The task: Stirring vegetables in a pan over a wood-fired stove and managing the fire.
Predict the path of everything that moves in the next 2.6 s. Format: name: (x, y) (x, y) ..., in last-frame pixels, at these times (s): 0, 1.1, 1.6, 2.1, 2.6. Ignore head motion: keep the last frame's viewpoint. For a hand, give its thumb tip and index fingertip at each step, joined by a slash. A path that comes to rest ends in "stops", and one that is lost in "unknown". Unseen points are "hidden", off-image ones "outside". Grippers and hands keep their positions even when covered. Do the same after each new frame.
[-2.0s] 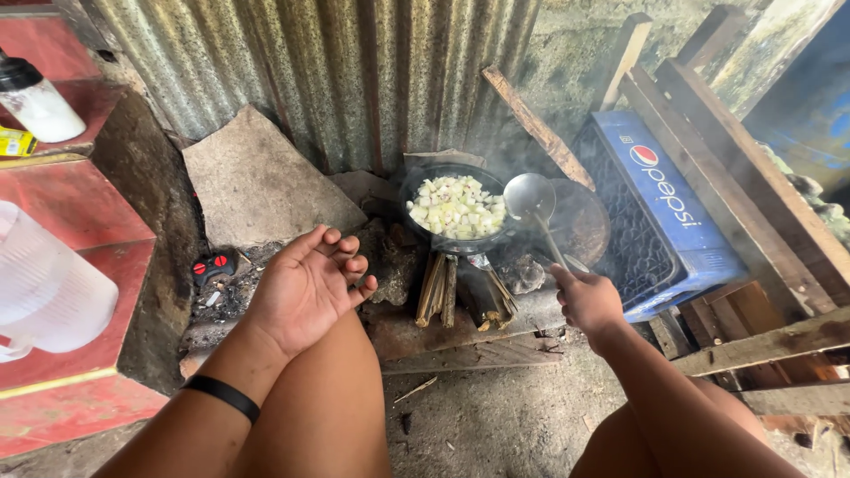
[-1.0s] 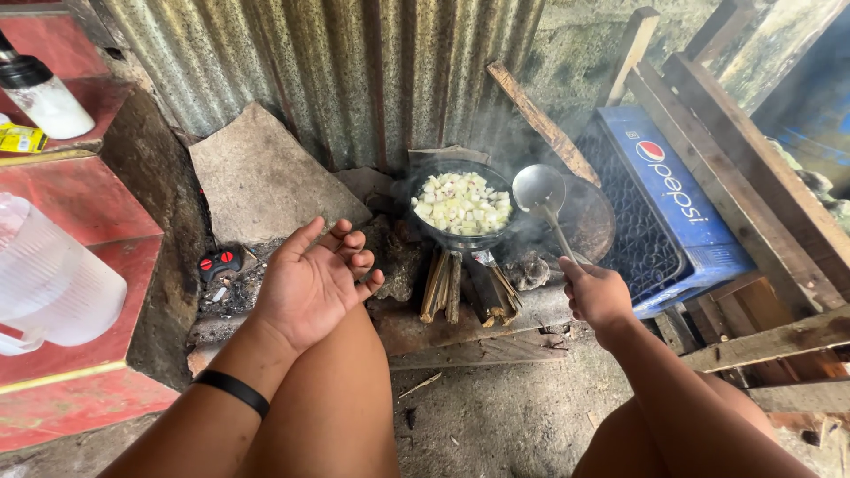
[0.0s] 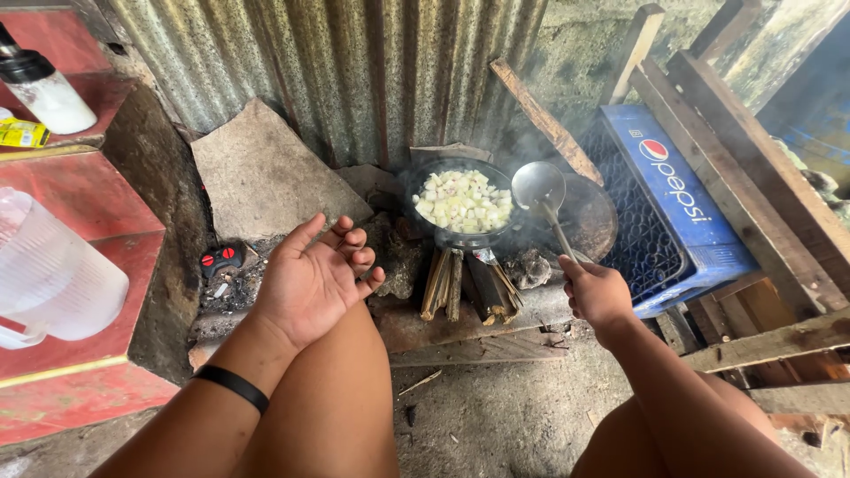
metal ladle: (550, 211) (571, 205) (579, 200) (587, 208) (585, 209)
left hand: (320, 215)/(338, 229) (499, 369)/(474, 402) (520, 382)/(505, 405) (521, 389)/(502, 416) (521, 389)/(499, 409)
right hand: (562, 259)/(560, 282) (579, 253)/(577, 278) (585, 247)/(581, 270) (590, 251)/(587, 276) (589, 254)/(584, 277)

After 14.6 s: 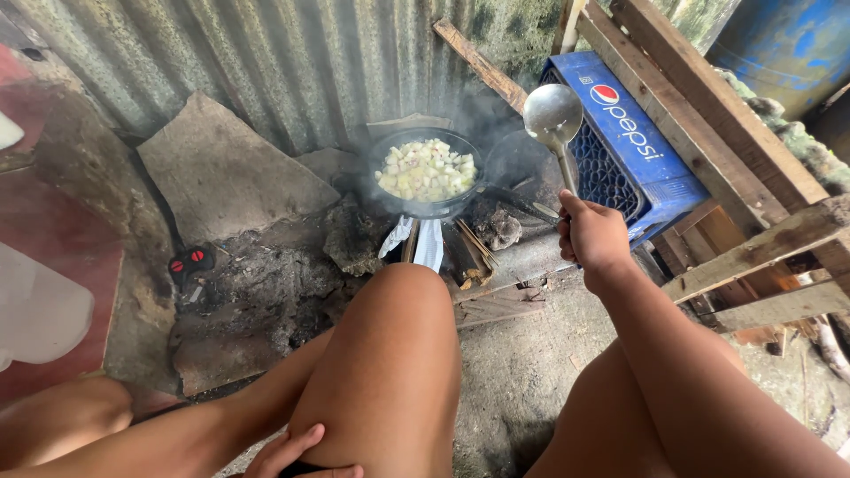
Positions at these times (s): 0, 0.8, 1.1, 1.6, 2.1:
left hand: (338, 474)/(354, 460) (331, 468)/(349, 455) (333, 473)/(348, 457) (320, 475)/(335, 455) (309, 474)/(326, 453)

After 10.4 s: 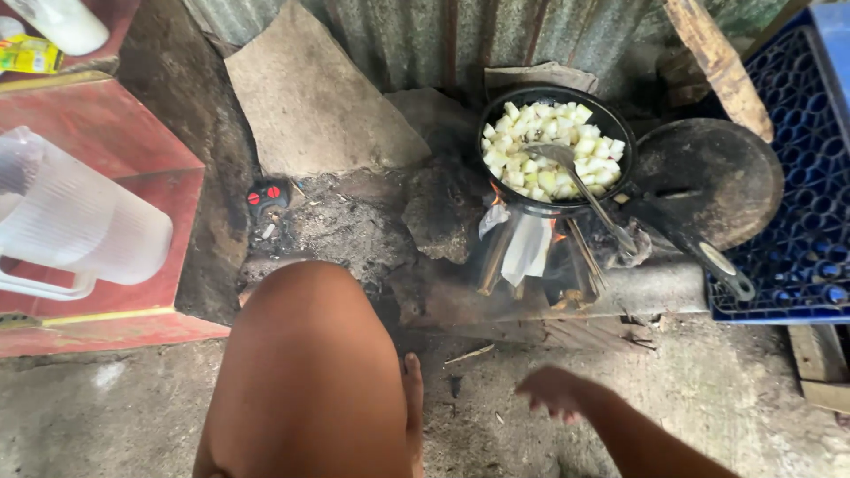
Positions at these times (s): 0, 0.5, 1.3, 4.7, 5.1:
right hand: (522, 389)/(520, 390) (542, 363)/(541, 363) (524, 347)/(520, 341) (558, 414)/(556, 405) (560, 403)/(560, 397)

